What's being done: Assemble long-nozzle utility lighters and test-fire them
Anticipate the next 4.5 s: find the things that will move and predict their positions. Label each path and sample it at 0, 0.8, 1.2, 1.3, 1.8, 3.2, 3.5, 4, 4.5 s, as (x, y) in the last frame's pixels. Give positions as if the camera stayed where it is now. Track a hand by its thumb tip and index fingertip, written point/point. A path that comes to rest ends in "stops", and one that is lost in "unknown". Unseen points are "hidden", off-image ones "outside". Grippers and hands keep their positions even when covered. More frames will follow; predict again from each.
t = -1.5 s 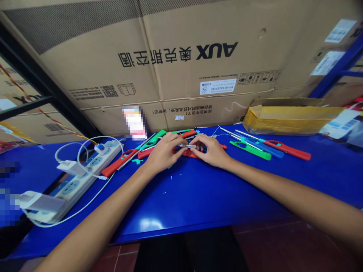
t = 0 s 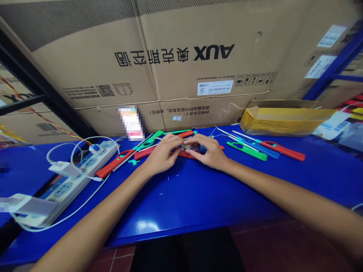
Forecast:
small metal lighter mechanism: (187, 147) (184, 143) (185, 144) (187, 143) (185, 145) (184, 155) (187, 155) stops
left hand: (182, 148)/(188, 149) (183, 145)/(185, 143) (182, 146)/(184, 144) (183, 146)/(184, 144) (183, 148)/(186, 146) (181, 156)/(184, 156) (182, 155)/(185, 155) (182, 156)/(185, 158) (182, 157)/(184, 158)
right hand: (187, 150)/(185, 146) (189, 147)/(189, 144) (189, 147)/(189, 143) (189, 147)/(189, 139) (191, 149)/(184, 139) (191, 165)/(188, 154) (197, 163)/(193, 154) (193, 163)/(188, 157) (193, 163)/(189, 158)

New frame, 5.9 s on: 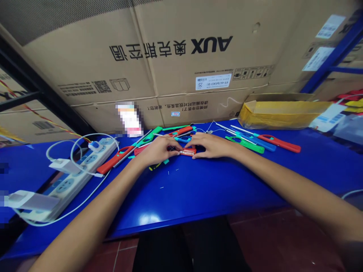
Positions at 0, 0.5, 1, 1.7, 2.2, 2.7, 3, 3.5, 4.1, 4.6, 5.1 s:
red lighter casing with wires: (188, 152) (189, 153) (190, 152) (191, 153) (191, 152) (193, 152) (191, 151) (191, 148) (194, 143) (191, 132) (193, 128)
blue long-nozzle lighter: (184, 140) (184, 140) (184, 140) (184, 140) (184, 140) (184, 140) (184, 140) (184, 140) (184, 140) (184, 140) (192, 142)
left hand: (180, 152)/(184, 152) (181, 153)/(184, 153) (183, 154)/(185, 152) (188, 153)/(187, 153) (187, 153)/(186, 153) (188, 153)/(187, 155) (183, 144)/(184, 145) (182, 149)/(185, 147) (164, 140)/(170, 138) (172, 159)/(168, 159) (168, 145)/(168, 143)
right hand: (192, 158)/(185, 151) (192, 156)/(185, 153) (191, 154)/(187, 152) (192, 155)/(188, 153) (191, 155)/(186, 150) (190, 157)/(190, 153) (192, 156)/(191, 152) (193, 150)/(195, 152) (201, 141)/(205, 143) (204, 131)/(207, 133) (202, 130)/(204, 132)

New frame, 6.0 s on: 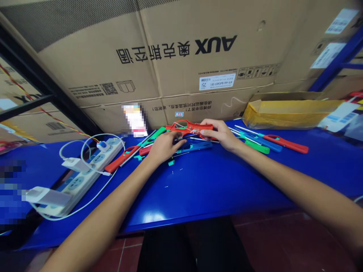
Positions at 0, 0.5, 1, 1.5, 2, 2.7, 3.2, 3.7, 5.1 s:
red lighter casing with wires: (192, 128) (194, 122) (195, 132) (196, 145) (194, 138) (192, 139) (191, 138) (191, 138) (193, 136)
left hand: (184, 141)/(181, 138) (175, 130)/(173, 136) (165, 139)/(163, 143) (196, 133)/(201, 137) (190, 124)/(191, 124) (185, 137)/(188, 137) (179, 135)/(182, 133) (175, 130)/(176, 128) (185, 136)/(186, 137)
right hand: (199, 132)/(201, 133) (201, 126)/(203, 127) (198, 133)/(202, 136) (205, 143)/(206, 146) (200, 140)/(202, 142) (195, 142)/(194, 143) (196, 140)/(193, 140) (196, 139)/(196, 141) (194, 139)/(193, 140)

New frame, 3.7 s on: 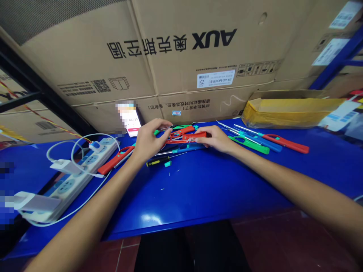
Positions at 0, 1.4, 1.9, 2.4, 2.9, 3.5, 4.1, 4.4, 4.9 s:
left hand: (171, 130)/(173, 127) (182, 137)/(183, 137) (179, 136)/(183, 136) (180, 136)/(185, 137) (179, 138)/(183, 141) (180, 138)/(183, 139) (177, 133)/(183, 130) (180, 133)/(184, 129) (171, 126)/(171, 124)
right hand: (194, 140)/(194, 141) (191, 140)/(190, 140) (193, 139)/(191, 139) (192, 140)/(190, 139) (190, 141)/(188, 141) (190, 141)/(183, 139) (191, 139)/(184, 135) stops

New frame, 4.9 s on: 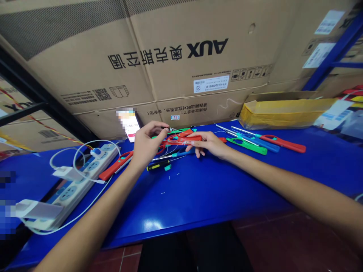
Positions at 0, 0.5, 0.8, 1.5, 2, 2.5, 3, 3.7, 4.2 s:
left hand: (170, 130)/(170, 128) (177, 137)/(180, 135) (174, 135)/(176, 131) (167, 130)/(171, 123) (158, 123)/(158, 120) (182, 142)/(183, 139) (183, 142)/(184, 141) (181, 143)/(184, 142) (180, 141)/(184, 142)
right hand: (188, 143)/(182, 139) (187, 142)/(181, 139) (186, 144)/(181, 140) (193, 140)/(190, 138) (198, 138)/(196, 137) (193, 142)/(191, 139) (189, 142)/(188, 140) stops

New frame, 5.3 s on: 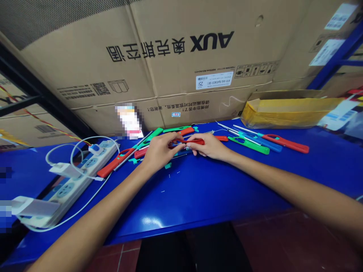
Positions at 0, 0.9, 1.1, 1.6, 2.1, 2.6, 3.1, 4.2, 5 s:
left hand: (185, 144)/(183, 141) (185, 146)/(185, 143) (187, 147)/(185, 144) (186, 146)/(184, 143) (187, 146)/(184, 144) (178, 141)/(184, 139) (178, 137)/(176, 135) (176, 133)/(176, 134) (181, 138)/(183, 136)

